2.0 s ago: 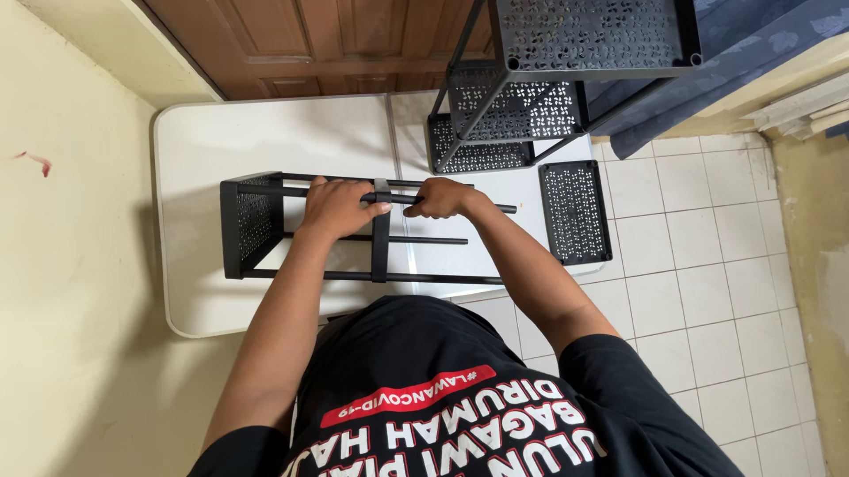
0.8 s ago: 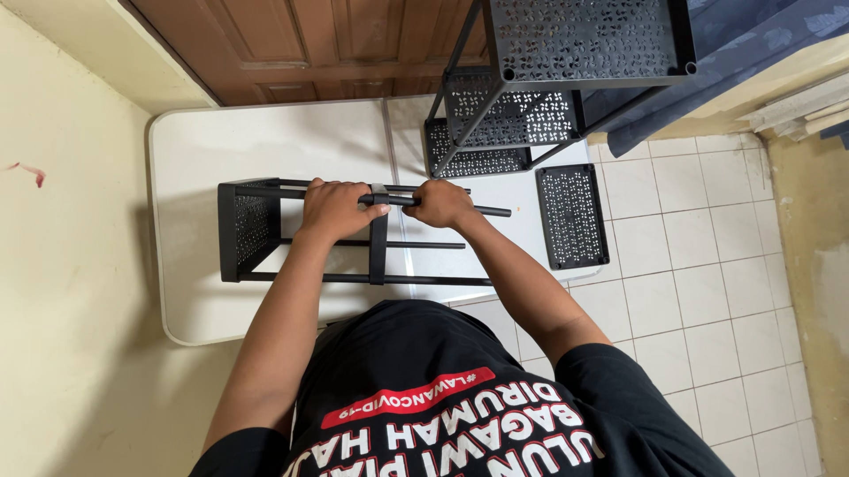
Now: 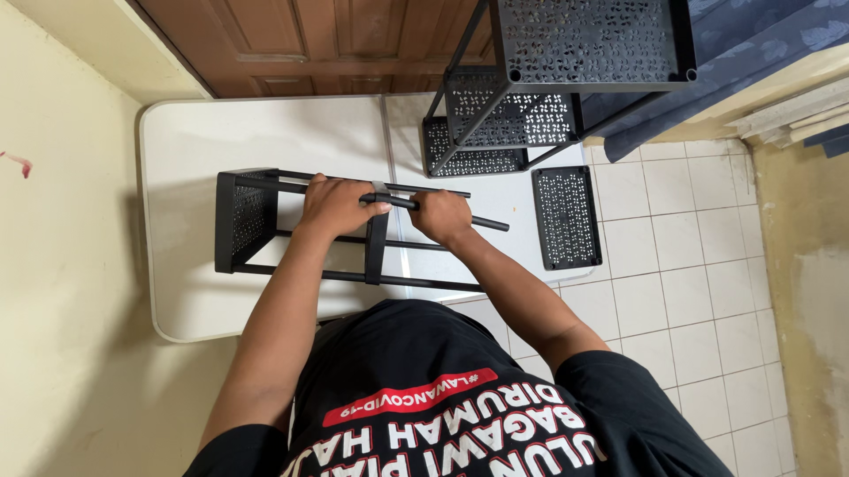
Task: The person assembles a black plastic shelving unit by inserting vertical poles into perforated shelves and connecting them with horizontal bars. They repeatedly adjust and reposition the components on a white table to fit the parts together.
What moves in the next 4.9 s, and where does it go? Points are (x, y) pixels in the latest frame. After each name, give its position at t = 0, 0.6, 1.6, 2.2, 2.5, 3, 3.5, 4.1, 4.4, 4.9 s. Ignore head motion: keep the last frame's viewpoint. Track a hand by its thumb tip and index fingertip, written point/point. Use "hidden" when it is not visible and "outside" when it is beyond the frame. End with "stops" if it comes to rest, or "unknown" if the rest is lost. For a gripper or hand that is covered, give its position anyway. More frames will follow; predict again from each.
partly assembled black two-shelf rack: (334, 231) (338, 230) (337, 227) (335, 225) (335, 227) (343, 232) (342, 233) (342, 240) stops
left hand: (388, 210)/(368, 208) (391, 209)/(369, 205) (386, 206)/(370, 194) (364, 196)/(370, 189) (372, 207)/(369, 192) (377, 204)/(374, 198) (372, 199)/(371, 202) (368, 185)/(365, 191) (359, 185)/(350, 200) (368, 213)/(363, 204)
right hand: (414, 207)/(414, 209) (405, 216)/(425, 219) (410, 211)/(426, 209) (408, 208)/(422, 206) (403, 214)/(424, 222) (409, 216)/(421, 218) (407, 216)/(420, 218) (408, 221)/(419, 219) (407, 228)/(417, 227) (410, 219)/(416, 217)

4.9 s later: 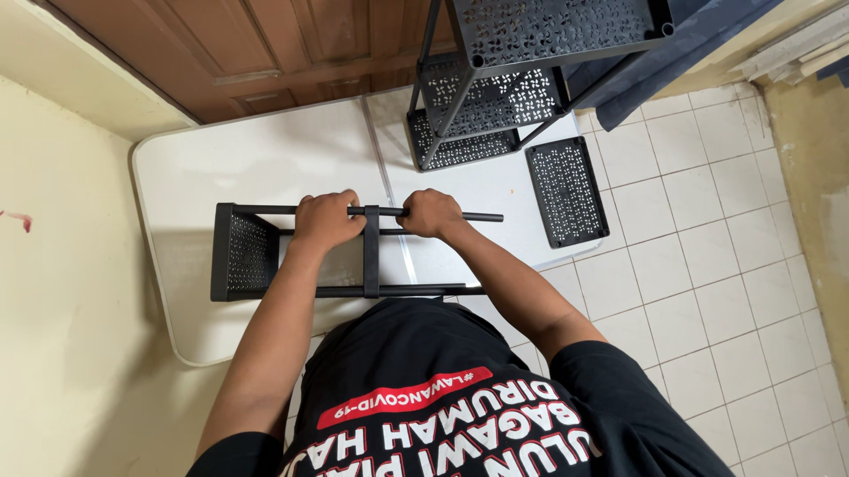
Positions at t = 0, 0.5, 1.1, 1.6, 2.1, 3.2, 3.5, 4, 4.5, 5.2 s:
left hand: (358, 221)/(352, 213) (350, 225)/(349, 218) (353, 229)/(346, 224) (348, 234)/(354, 216) (362, 228)/(356, 218) (387, 226)/(357, 231) (387, 227)/(357, 228) (388, 227)/(358, 227) stops
right hand: (400, 221)/(407, 217) (400, 221)/(407, 218) (400, 226)/(410, 224) (401, 225)/(411, 225) (403, 226)/(412, 227) (404, 231)/(415, 232) stops

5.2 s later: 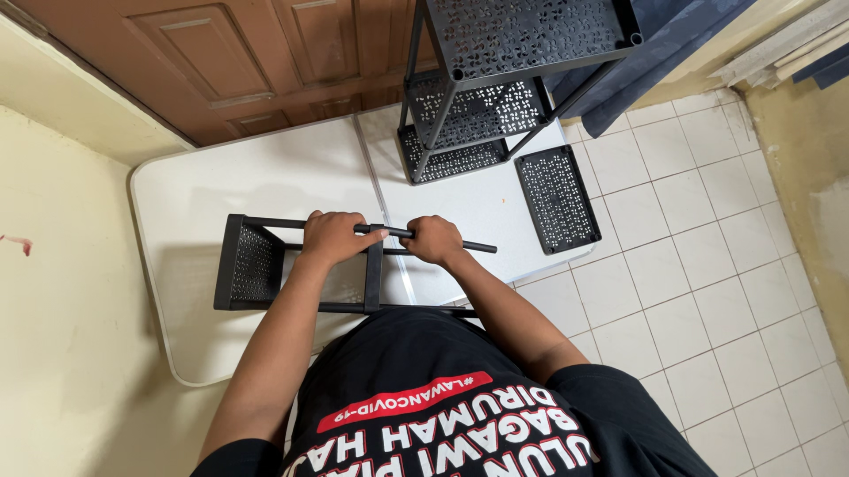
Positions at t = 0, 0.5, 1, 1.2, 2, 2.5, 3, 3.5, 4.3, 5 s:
partly assembled black two-shelf rack: (337, 268) (336, 266) (340, 269) (339, 269) (320, 255) (319, 251) (317, 251) (313, 252) (308, 248) (308, 248)
black pole: (439, 240) (440, 246) (446, 232) (453, 231) (486, 246) (480, 255) (476, 233) (484, 232) (562, 220) (560, 230)
left hand: (387, 238)/(362, 235) (388, 238)/(360, 238) (383, 225)/(359, 237) (382, 226)/(359, 237) (350, 201)/(337, 210) (348, 197)/(333, 203) (349, 202)/(341, 183) (360, 201)/(353, 184) (529, 245)/(526, 213) (547, 212)/(543, 203)
right hand: (404, 242)/(414, 246) (405, 249)/(408, 255) (410, 233)/(416, 233) (415, 227)/(422, 228) (433, 249)/(451, 251) (430, 262)/(446, 255) (441, 228)/(448, 228) (463, 213)/(458, 213) (598, 204)/(592, 203) (588, 258)/(587, 249)

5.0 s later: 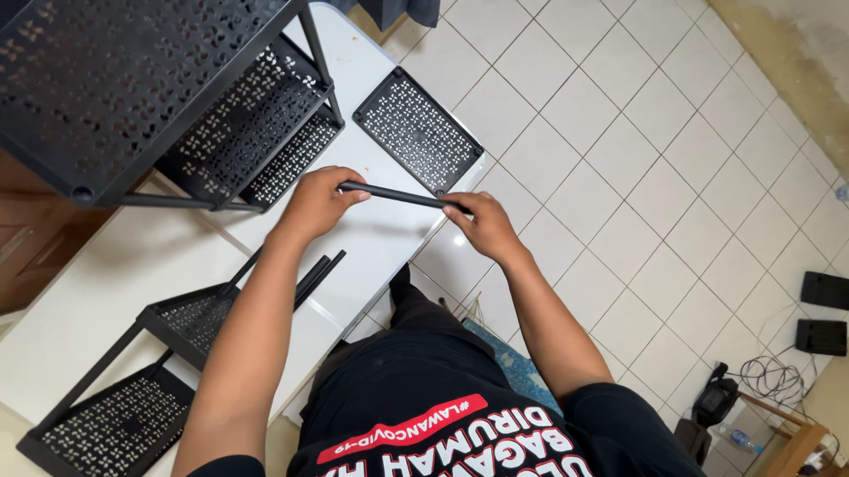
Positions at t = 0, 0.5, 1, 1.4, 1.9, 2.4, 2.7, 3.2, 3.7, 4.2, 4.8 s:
partly assembled black two-shelf rack: (166, 364) (166, 364) (166, 364) (166, 364) (166, 364) (166, 364) (166, 364) (194, 340) (181, 380) (168, 370) (124, 426)
black pole: (403, 196) (442, 132) (410, 141) (401, 153) (392, 160) stops
left hand: (369, 198)/(363, 187) (390, 164)/(383, 139) (386, 166)/(379, 146) (377, 177)/(370, 159) (335, 215)/(325, 194) (209, 333)/(197, 316) (204, 382)/(175, 367) (245, 356)/(225, 362) (189, 382)/(172, 378) (171, 399)/(153, 411) (171, 439)/(162, 463)
right hand: (444, 210)/(442, 199) (470, 158)/(473, 152) (435, 159)/(437, 152) (430, 177)/(435, 168) (422, 172)/(420, 167) (324, 234)/(323, 226) (264, 294)/(260, 279) (266, 314)/(280, 282) (258, 284)/(271, 275) (112, 365)/(110, 345) outside/(57, 476)

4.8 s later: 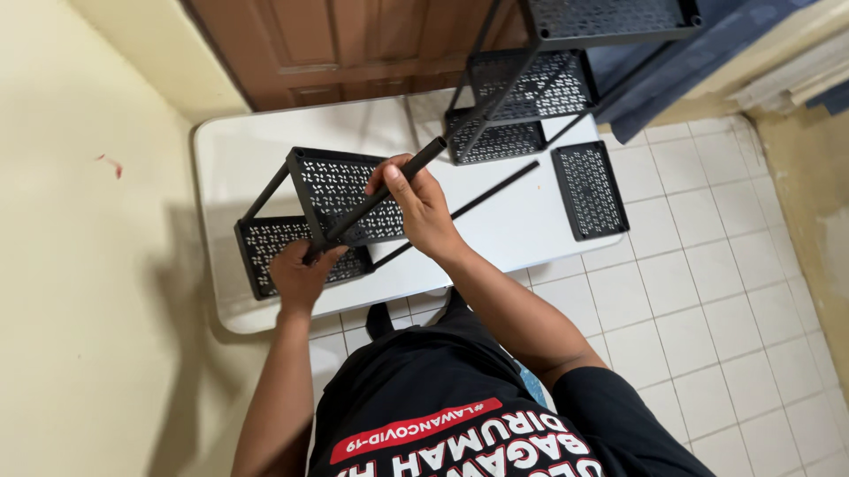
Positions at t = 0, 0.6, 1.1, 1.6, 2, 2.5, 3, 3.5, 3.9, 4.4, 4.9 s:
partly assembled black two-shelf rack: (332, 212) (352, 199) (376, 202) (376, 203) (377, 211) (377, 208) (377, 209) (373, 209) (369, 207) stops
left hand: (346, 247)/(319, 261) (361, 240)/(349, 249) (396, 273)/(387, 226) (407, 258)/(403, 255) (426, 259)/(418, 246) (434, 256)/(401, 208) (406, 235)/(382, 198) (401, 231)/(378, 192) (398, 227)/(372, 192) stops
right hand: (391, 169)/(380, 178) (390, 128)/(415, 155) (435, 162)/(459, 172) (459, 145)/(473, 156) (458, 121)/(464, 151) (452, 116)/(463, 147) (462, 125)/(461, 142) (455, 122)/(469, 144) (447, 116)/(456, 139) (447, 115)/(460, 139) (445, 118)/(455, 134)

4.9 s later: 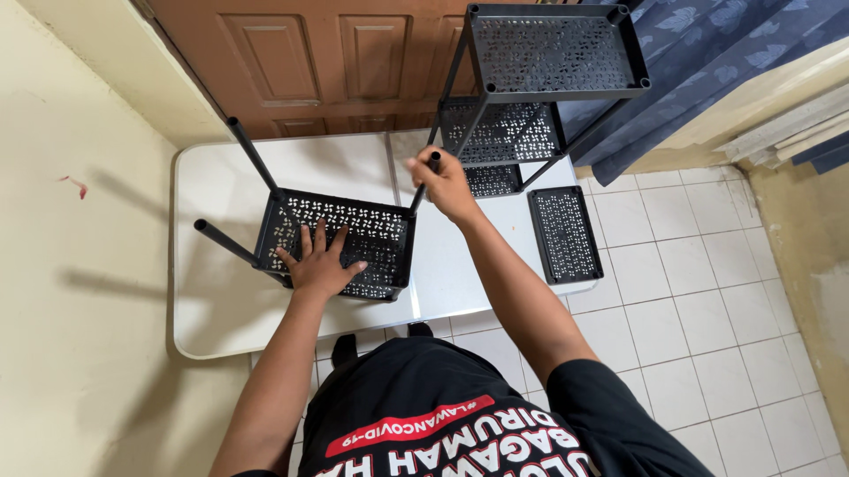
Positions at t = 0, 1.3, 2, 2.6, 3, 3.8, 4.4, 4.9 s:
left hand: (366, 265)/(345, 227) (388, 262)/(361, 210) (360, 220)/(340, 191) (345, 195)/(344, 199) (342, 207)/(335, 207) (335, 222)/(329, 215) (345, 224)/(339, 219) (380, 236)/(359, 235)
right hand: (413, 163)/(422, 178) (438, 151)/(443, 180) (434, 168)/(435, 195) (421, 202)/(414, 217) (435, 214)/(422, 224) (438, 210)/(428, 203) (429, 182)/(441, 184) (421, 210)/(428, 205)

